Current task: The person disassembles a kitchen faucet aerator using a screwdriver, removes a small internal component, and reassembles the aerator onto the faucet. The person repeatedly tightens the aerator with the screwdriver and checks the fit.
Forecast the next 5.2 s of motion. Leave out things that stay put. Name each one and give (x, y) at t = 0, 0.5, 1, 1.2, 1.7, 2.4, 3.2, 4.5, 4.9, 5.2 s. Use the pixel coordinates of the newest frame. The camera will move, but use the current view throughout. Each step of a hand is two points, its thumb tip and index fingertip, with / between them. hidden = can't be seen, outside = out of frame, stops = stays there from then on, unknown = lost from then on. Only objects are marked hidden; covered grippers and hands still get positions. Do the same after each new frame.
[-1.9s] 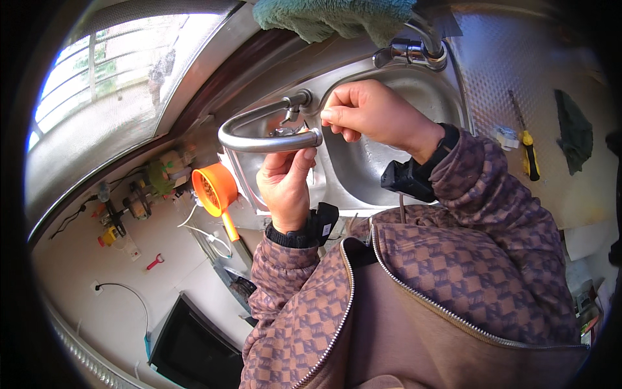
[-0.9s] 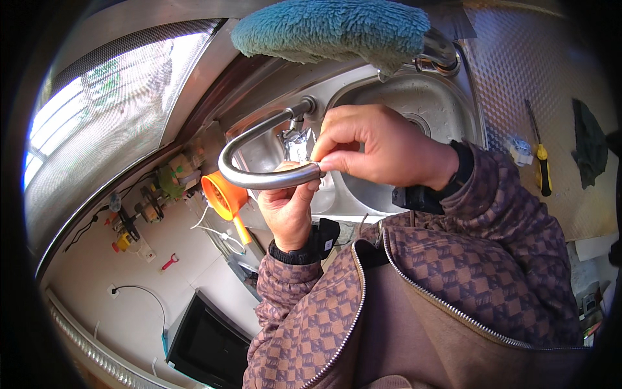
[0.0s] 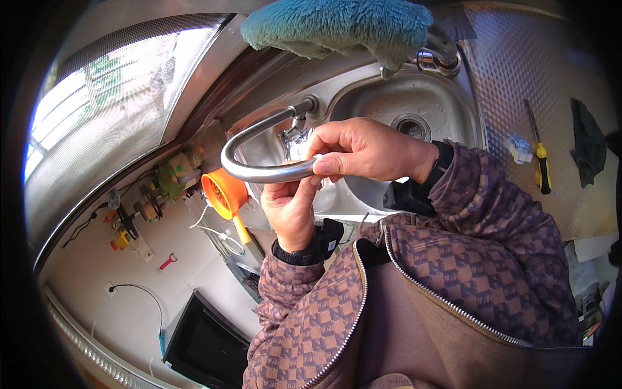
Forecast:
curved steel faucet spout: (236, 171) (239, 163) (244, 146) (240, 150) (227, 175) stops
small whitish scrap of seal: (318, 157) (313, 175) (312, 203) (319, 213) (314, 220) (331, 214) (341, 211) hidden hidden hidden
left hand: (315, 178)/(300, 162) (310, 186)/(300, 182) (304, 206)/(302, 192) (312, 215)/(308, 201) (308, 224)/(306, 212) (295, 218)/(314, 194) (349, 213)/(331, 203) (358, 188)/(356, 184) (375, 188)/(366, 180) (373, 188)/(367, 169)
right hand: (316, 168)/(315, 171) (312, 173)/(315, 161) (351, 160)/(352, 160) (327, 145)/(316, 129) (354, 101)/(343, 104) (333, 214)/(333, 205) (344, 200)/(336, 204) (438, 208)/(440, 183) (509, 203)/(516, 179) (568, 181)/(564, 189)

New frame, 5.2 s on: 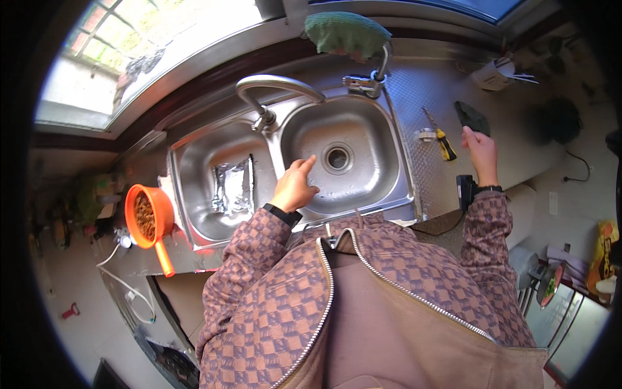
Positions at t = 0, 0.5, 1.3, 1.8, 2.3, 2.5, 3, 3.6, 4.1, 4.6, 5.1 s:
white and metal faucet aerator adapter: (427, 135) (427, 135) (408, 126) (318, 104) (322, 99) (318, 102) (319, 100) (305, 103) (306, 108) (301, 107) (303, 112)
left hand: (321, 186)/(314, 172) (320, 178)/(315, 167) (332, 177)/(326, 165) (312, 121)/(302, 105) (314, 118)/(307, 106) (312, 119)/(303, 105) (322, 116)/(311, 98) (307, 113)/(299, 97) (307, 114)/(313, 103) (302, 114)/(313, 100) (294, 113)/(314, 105)
right hand: (465, 130)/(466, 142) (450, 144)/(459, 122) (402, 131)/(407, 119) (319, 116)/(310, 95) (331, 113)/(319, 89) (324, 119)/(313, 93) (330, 114)/(320, 89) (321, 117)/(310, 92) (324, 120)/(312, 91) (320, 99)/(308, 86) (328, 102)/(319, 98)

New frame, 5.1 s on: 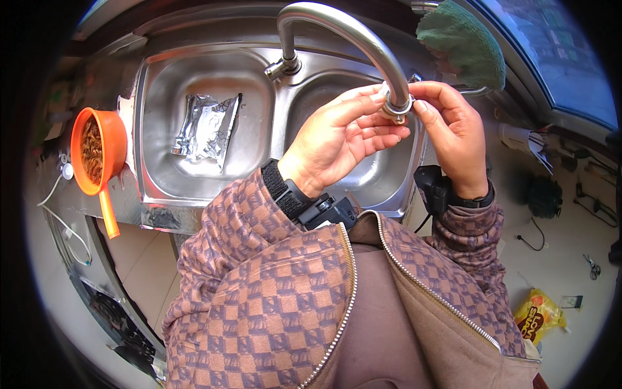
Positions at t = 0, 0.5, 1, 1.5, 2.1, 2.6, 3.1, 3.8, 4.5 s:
curved steel faucet spout: (316, 13) (316, 13) (317, 22) (320, 21) (339, 34) stops
white and metal faucet aerator adapter: (397, 105) (399, 109) (394, 115) (386, 117) (384, 125) (366, 148) (340, 164) (340, 170) (352, 172)
yellow and black screwdriver: (455, 159) (455, 159) (455, 159) (455, 159) (455, 159) (447, 168) (417, 203) (415, 200) (421, 206)
left hand: (376, 94)/(394, 94) (381, 98)/(401, 98) (367, 92)/(403, 104) (357, 94)/(395, 112) (370, 113)/(393, 107) (354, 135)/(378, 135) (324, 142)/(365, 156) (324, 147)/(365, 164) (341, 150)/(367, 165)
right hand: (420, 105)/(409, 92) (420, 108)/(413, 94) (396, 101)/(390, 81) (405, 98)/(393, 79) (475, 170)/(478, 164) (446, 184)/(451, 182) (445, 213)/(433, 202) (442, 214)/(428, 202) (436, 223)/(432, 211)

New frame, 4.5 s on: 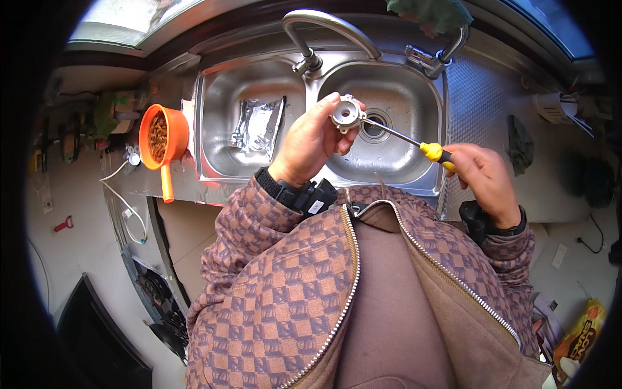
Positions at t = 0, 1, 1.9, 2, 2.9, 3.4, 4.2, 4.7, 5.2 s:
white and metal faucet aerator adapter: (347, 114) (359, 115) (358, 109) (353, 111) (354, 122) (355, 124) (360, 116) (372, 111) (367, 115)
yellow and black screwdriver: (430, 151) (438, 152) (446, 141) (440, 148) (438, 150) (439, 147) (442, 145) (457, 139) (446, 149)
left hand: (332, 94)/(362, 109) (345, 95)/(374, 110) (346, 83)/(372, 110) (344, 81)/(369, 115) (354, 91)/(366, 118) (353, 95)/(365, 124) (358, 89)/(373, 117) (371, 118)/(382, 101) (365, 116)/(376, 98)
right hand: (448, 166)/(444, 157) (445, 167)/(448, 148) (453, 153)/(450, 141) (454, 156)/(445, 145) (453, 160)/(450, 146) (452, 153)/(455, 143) (450, 157)/(460, 143) (459, 151)/(467, 139) (461, 157)/(455, 147)

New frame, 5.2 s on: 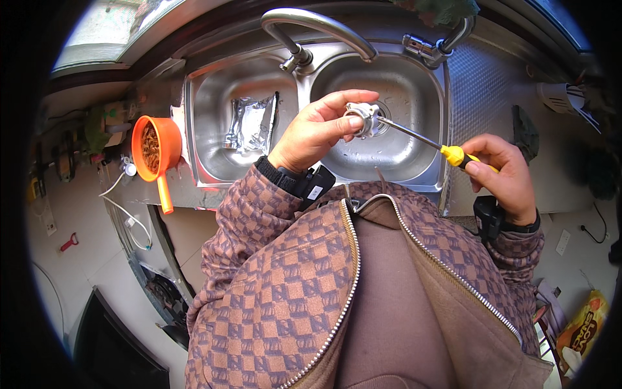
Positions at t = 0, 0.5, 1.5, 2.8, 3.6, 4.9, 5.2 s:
white and metal faucet aerator adapter: (363, 120) (364, 121) (360, 117) (354, 127) (354, 122) (372, 66) (372, 64)
yellow and black screwdriver: (450, 153) (448, 157) (446, 155) (443, 148) (442, 150) (444, 126) (443, 128)
left hand: (361, 123)/(372, 98) (364, 129)/(373, 102) (360, 129)/(367, 98) (356, 128)/(357, 108) (354, 121)/(359, 105) (385, 78)/(380, 58) (384, 75)/(381, 57)
right hand: (467, 166)/(460, 152) (464, 169)/(459, 158) (462, 170)/(460, 147) (461, 164)/(456, 141) (459, 169)/(462, 144) (453, 141)/(454, 132) (452, 144)/(454, 134)

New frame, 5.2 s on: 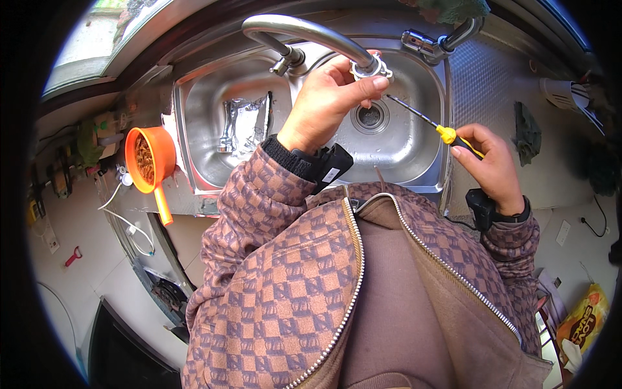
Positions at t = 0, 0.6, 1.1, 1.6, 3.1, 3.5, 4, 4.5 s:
curved steel faucet spout: (275, 23) (263, 19) (258, 22) (270, 27) (272, 39) (257, 52) (249, 57) (250, 56)
white and metal faucet aerator adapter: (369, 69) (356, 57) (367, 67) (374, 78) (377, 80) (368, 80) stops
yellow and black screwdriver: (445, 133) (449, 132) (425, 12) (392, 37) (444, 30) (415, 50) (394, 57) (400, 55)
left hand: (382, 82)/(379, 60) (371, 69)/(362, 42) (382, 87)/(377, 53) (392, 90)/(387, 53) (356, 81)/(371, 65) (350, 86)/(355, 62) (349, 93)/(347, 67) (350, 96)/(333, 63)
right hand: (454, 151)/(456, 139) (459, 150)/(460, 134) (389, 49)/(396, 29) (371, 71)/(372, 46) (415, 58)/(420, 50) (401, 74)/(389, 54) (387, 78)/(362, 66) (389, 79)/(365, 61)

